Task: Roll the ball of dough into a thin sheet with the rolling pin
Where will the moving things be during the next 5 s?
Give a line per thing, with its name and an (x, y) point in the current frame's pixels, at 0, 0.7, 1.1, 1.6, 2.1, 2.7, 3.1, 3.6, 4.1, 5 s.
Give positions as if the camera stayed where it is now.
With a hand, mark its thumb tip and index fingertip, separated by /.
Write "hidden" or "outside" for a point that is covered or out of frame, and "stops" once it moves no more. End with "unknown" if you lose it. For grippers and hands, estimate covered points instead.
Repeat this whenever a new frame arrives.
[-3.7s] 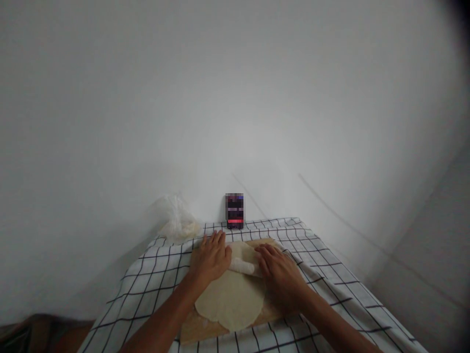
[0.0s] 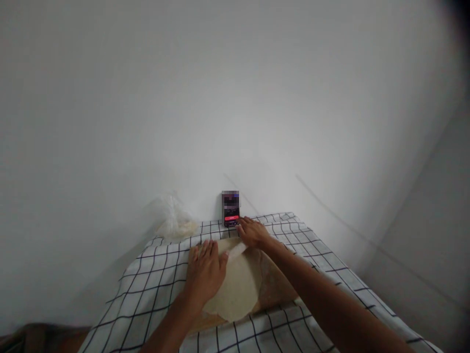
wooden rolling pin: (234, 253) (242, 272) (237, 263) (237, 253) (249, 277) (237, 259) (236, 261) (235, 275) (274, 217) (271, 219)
pale dough sheet: (229, 278) (229, 278) (229, 278) (229, 278) (229, 278) (229, 278) (229, 278) (229, 278) (224, 268) (244, 264)
left hand: (226, 254)/(218, 244) (236, 280)/(228, 253) (233, 267)/(226, 249) (226, 249)/(222, 240) (239, 303)/(238, 274) (223, 237)/(225, 231) (220, 245)/(222, 232) (196, 292)/(204, 263) (215, 238)/(209, 238) (228, 236)/(226, 235)
right hand: (237, 226)/(236, 220) (264, 282)/(259, 258) (250, 248)/(247, 240) (246, 232)/(246, 237) (267, 282)/(264, 272) (251, 263)/(256, 267) (248, 267)/(254, 267) (265, 288)/(263, 285) (279, 235)/(275, 240) (279, 232)/(275, 238)

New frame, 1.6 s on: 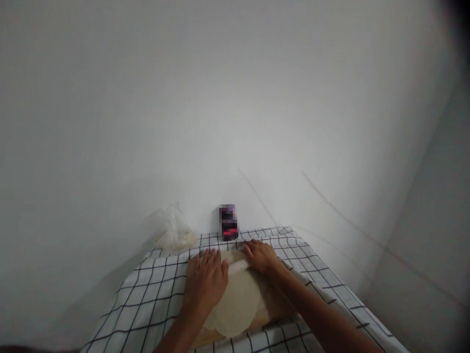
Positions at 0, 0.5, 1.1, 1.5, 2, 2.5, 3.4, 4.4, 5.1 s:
wooden rolling pin: (235, 267) (247, 292) (236, 273) (234, 276) (233, 290) (271, 231) (269, 233) (269, 231) (232, 290)
pale dough sheet: (231, 291) (231, 291) (231, 291) (231, 291) (231, 291) (222, 283) (241, 278) (236, 283) (224, 300)
left hand: (224, 263)/(221, 253) (236, 319)/(236, 288) (222, 250)/(224, 244) (219, 259)/(221, 246) (195, 306)/(204, 276) (214, 251)/(208, 251) (227, 249)/(225, 248) (236, 254)/(239, 245) (193, 248)/(196, 264)
right hand: (245, 245)/(245, 251) (265, 298)/(262, 288) (249, 278)/(254, 282) (246, 282)/(252, 282) (263, 304)/(261, 301) (277, 250)/(273, 255) (276, 246)/(273, 253) (276, 246)/(272, 252) (250, 281)/(268, 294)

